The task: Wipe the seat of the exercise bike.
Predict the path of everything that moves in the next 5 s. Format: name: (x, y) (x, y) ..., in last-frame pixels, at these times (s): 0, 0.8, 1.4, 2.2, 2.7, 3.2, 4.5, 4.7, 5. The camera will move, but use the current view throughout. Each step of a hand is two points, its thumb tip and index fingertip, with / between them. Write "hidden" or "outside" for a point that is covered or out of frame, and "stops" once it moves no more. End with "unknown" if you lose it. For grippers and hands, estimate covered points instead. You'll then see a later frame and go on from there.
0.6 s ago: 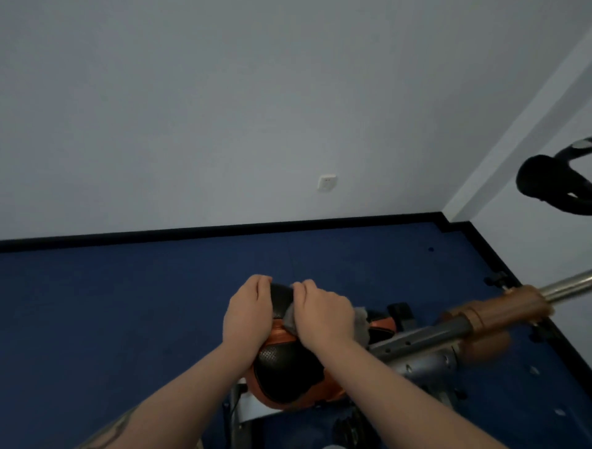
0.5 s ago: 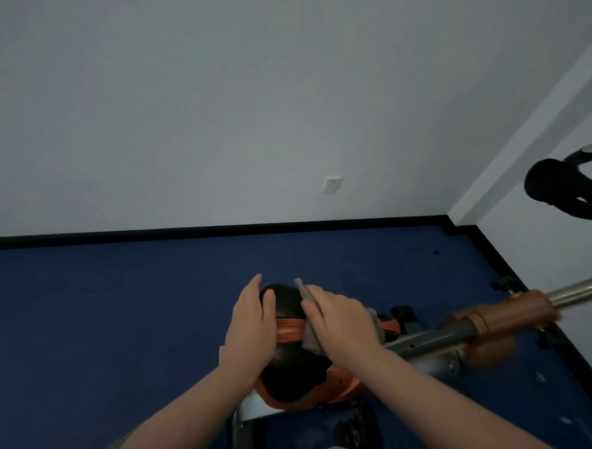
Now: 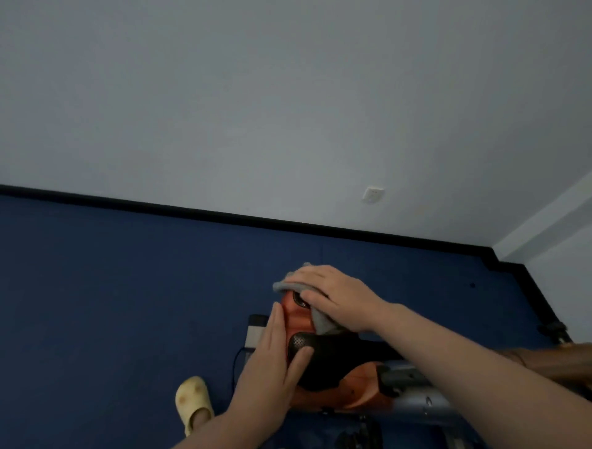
gray cleaning rag: (319, 310) (301, 290) (344, 310) (358, 314) (403, 326) (356, 335) (337, 350) (349, 352) (361, 332)
left hand: (311, 343)/(278, 293) (308, 352)/(273, 303) (306, 341)/(297, 290) (326, 281)/(341, 268) (345, 285)/(351, 294) stops
right hand: (299, 289)/(284, 281) (297, 314)/(278, 304) (340, 295)/(332, 272) (340, 316)/(351, 293) (391, 316)/(416, 312) (324, 322)/(363, 326) (328, 335)/(361, 362) (362, 343)/(364, 361) (343, 318)/(389, 339)

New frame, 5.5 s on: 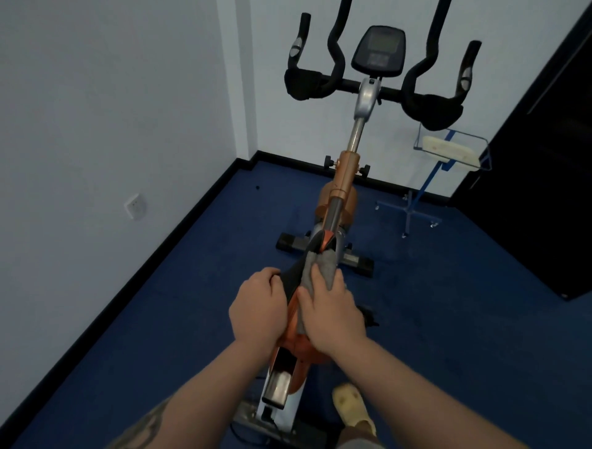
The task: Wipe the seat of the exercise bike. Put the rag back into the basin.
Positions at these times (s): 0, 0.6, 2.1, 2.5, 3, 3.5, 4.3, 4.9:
gray cleaning rag: (318, 276) (319, 295) (304, 306) (313, 309) (538, 376) outside (588, 241) (544, 180)
left hand: (271, 274)/(278, 268) (271, 276)/(278, 270) (266, 273)/(277, 273) (277, 286)/(270, 270) (470, 305)/(461, 292) (586, 321)/(565, 307) (558, 219)/(550, 217) (526, 169)/(517, 168)
right hand: (300, 284)/(314, 258) (301, 318)/(318, 279) (315, 366)/(310, 315) (335, 351)/(325, 328) (538, 345)/(532, 347) outside outside (557, 173)/(550, 177)

